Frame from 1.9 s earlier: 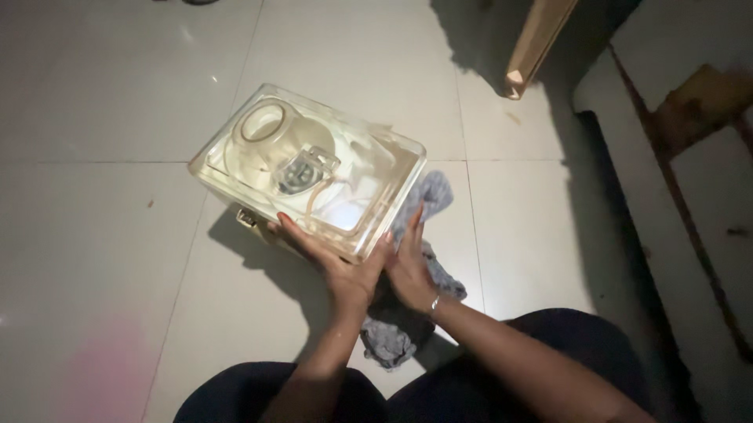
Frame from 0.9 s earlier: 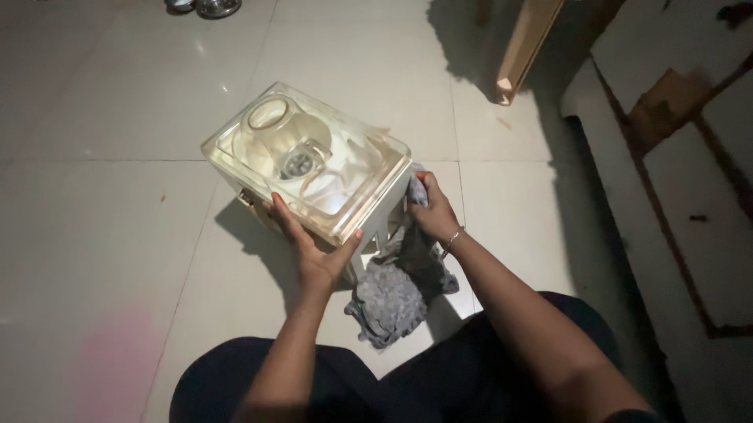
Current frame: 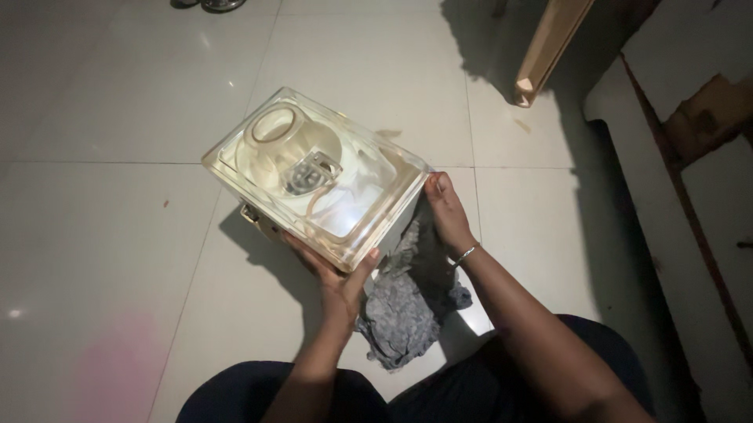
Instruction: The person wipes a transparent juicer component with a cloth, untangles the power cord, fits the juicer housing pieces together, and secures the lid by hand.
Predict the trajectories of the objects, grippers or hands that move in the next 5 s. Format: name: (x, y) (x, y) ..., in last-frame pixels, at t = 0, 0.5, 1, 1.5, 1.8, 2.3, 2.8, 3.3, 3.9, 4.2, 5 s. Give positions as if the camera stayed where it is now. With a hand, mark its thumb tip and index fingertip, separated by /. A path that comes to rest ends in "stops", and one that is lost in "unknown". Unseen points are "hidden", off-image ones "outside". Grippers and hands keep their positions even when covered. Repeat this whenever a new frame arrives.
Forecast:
grey patterned cloth: (406, 291) (398, 271) (409, 276) (410, 284) (410, 279) (394, 282) (402, 279) (399, 292) (393, 289) (398, 304) (398, 302)
left hand: (374, 254)/(287, 232) (359, 245)/(292, 217) (370, 241)/(292, 221) (373, 240)/(292, 221) (373, 239)/(294, 219) (372, 244)/(291, 226) (369, 245)/(291, 226) (372, 248)/(287, 229) stops
right hand: (430, 178)/(421, 184) (394, 213)/(438, 178) (365, 264)/(400, 220) (349, 300)/(379, 240) (373, 265)/(391, 222) (390, 237)/(416, 199) (375, 260)/(407, 215) (419, 217)/(431, 201) (403, 238)/(427, 211) (418, 229)/(421, 228) (413, 241)/(415, 232)

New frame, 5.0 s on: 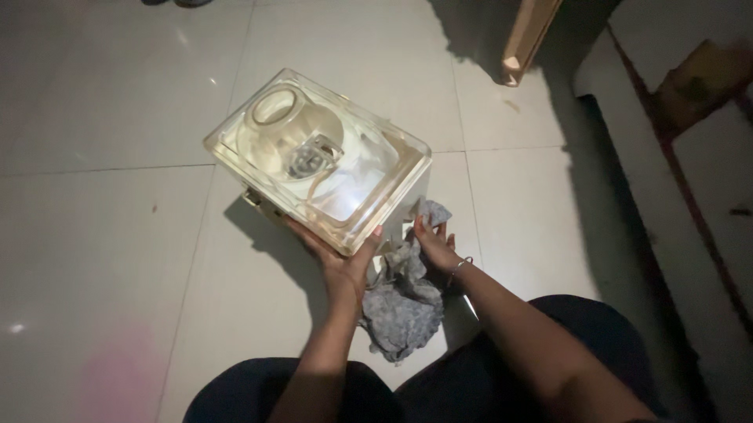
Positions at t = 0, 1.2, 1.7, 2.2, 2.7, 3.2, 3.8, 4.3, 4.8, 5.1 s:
grey patterned cloth: (404, 288) (406, 269) (415, 271) (403, 283) (411, 262) (406, 272) (403, 265) (406, 278) (405, 268) (407, 275)
left hand: (377, 234)/(289, 219) (327, 227)/(294, 211) (348, 224)/(297, 213) (349, 219)/(355, 222) (346, 230)/(325, 207) (346, 224)/(313, 213) (343, 229)/(302, 214) (344, 224)/(342, 221) (344, 229)/(313, 216) (344, 228)/(291, 219)
right hand: (417, 225)/(417, 217) (430, 200)/(439, 176) (370, 288)/(387, 240) (389, 245)/(419, 211) (394, 264)/(409, 203) (417, 207)/(439, 167) (412, 209)/(433, 168) (343, 328)/(351, 274) (418, 201)/(438, 163) (362, 295)/(391, 225)

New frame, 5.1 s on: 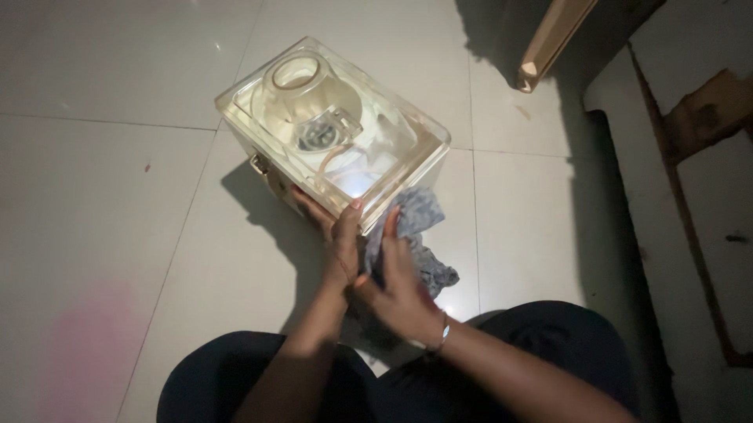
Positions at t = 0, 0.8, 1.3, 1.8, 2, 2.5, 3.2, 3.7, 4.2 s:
right hand: (360, 274)/(402, 208) (429, 190)/(440, 160) (424, 184)/(442, 177) (427, 177)/(430, 167) (429, 171)/(431, 168) (414, 193)/(416, 187) (425, 187)/(451, 159) (453, 159)/(478, 146) (409, 194)/(433, 171)

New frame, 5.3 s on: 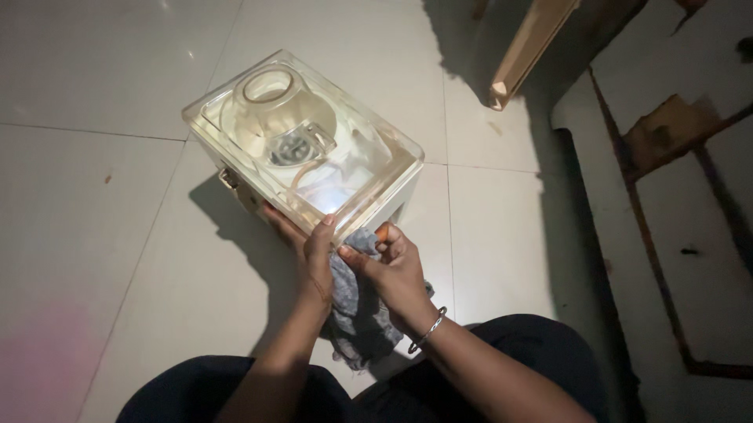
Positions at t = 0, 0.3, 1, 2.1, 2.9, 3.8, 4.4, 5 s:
grey patterned cloth: (364, 298) (372, 286) (373, 277) (368, 304) (367, 303) (373, 306) (359, 299) (383, 279)
left hand: (325, 219)/(266, 203) (323, 222)/(271, 206) (327, 220)/(269, 200) (332, 219)/(275, 205) (339, 214)/(275, 202) (335, 216)/(276, 202) (345, 213)/(272, 198) (336, 213)/(271, 203)
right hand: (345, 254)/(364, 248) (378, 214)/(398, 213) (398, 199)/(406, 200) (338, 283)/(360, 274) (345, 281)/(369, 270) (366, 285)/(362, 279) (361, 258)/(370, 251) (413, 227)/(400, 220)

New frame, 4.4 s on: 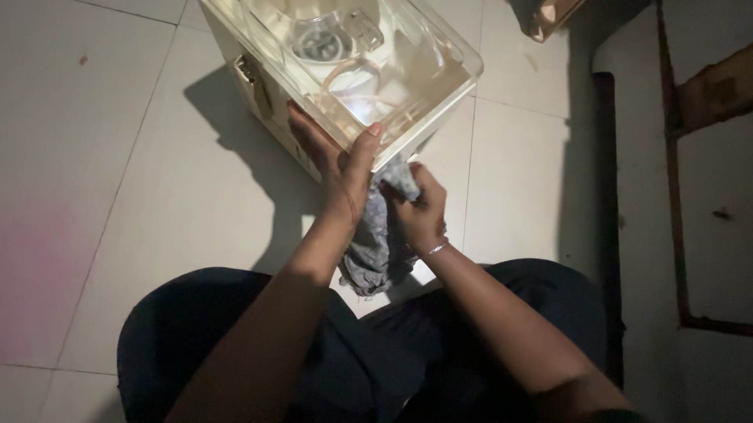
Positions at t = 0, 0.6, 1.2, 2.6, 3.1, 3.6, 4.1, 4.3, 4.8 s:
cream juicer with transparent lid: (333, 76) (329, 70) (344, 55) (337, 63) (340, 54) (329, 61) (320, 64) (325, 60) (340, 57)
grey patterned cloth: (376, 229) (406, 211) (394, 224) (391, 217) (396, 227) (395, 196) (402, 195) (399, 216) (396, 210)
left hand: (375, 131)/(290, 105) (365, 130)/(288, 111) (369, 129)/(294, 107) (362, 119)/(291, 104) (376, 120)/(291, 105) (386, 128)/(288, 108) (383, 131)/(281, 111) (396, 139)/(285, 112) (371, 143)/(280, 112)
right hand: (384, 186)/(393, 179) (447, 157)/(433, 148) (365, 220)/(363, 214) (386, 196)/(387, 174) (365, 219)/(376, 194) (395, 175)/(431, 139) (445, 134)/(453, 106) (470, 91)/(432, 82) (410, 155)/(441, 133)

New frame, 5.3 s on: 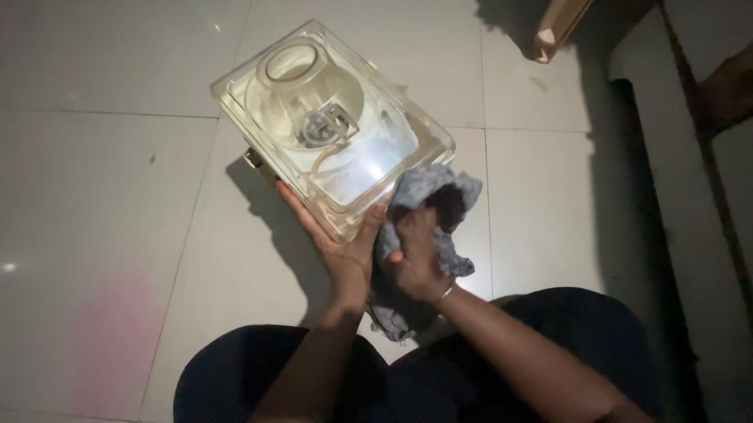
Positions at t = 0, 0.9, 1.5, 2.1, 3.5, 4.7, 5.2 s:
cream juicer with transparent lid: (334, 140) (323, 137) (321, 147) stops
grey patterned cloth: (419, 241) (412, 250) (394, 298) (396, 293) (391, 289) (391, 308) (389, 300)
left hand: (383, 205)/(276, 184) (385, 213)/(281, 193) (381, 216)/(280, 196) (382, 218)/(278, 197) (386, 211)/(283, 193) (389, 232)/(284, 202) (383, 219)/(286, 195)
right hand: (391, 256)/(394, 223) (410, 221)/(427, 184) (402, 226)/(400, 224) (391, 229)/(426, 203) (399, 235)/(409, 197) (384, 225)/(390, 210) (384, 227)/(405, 195)

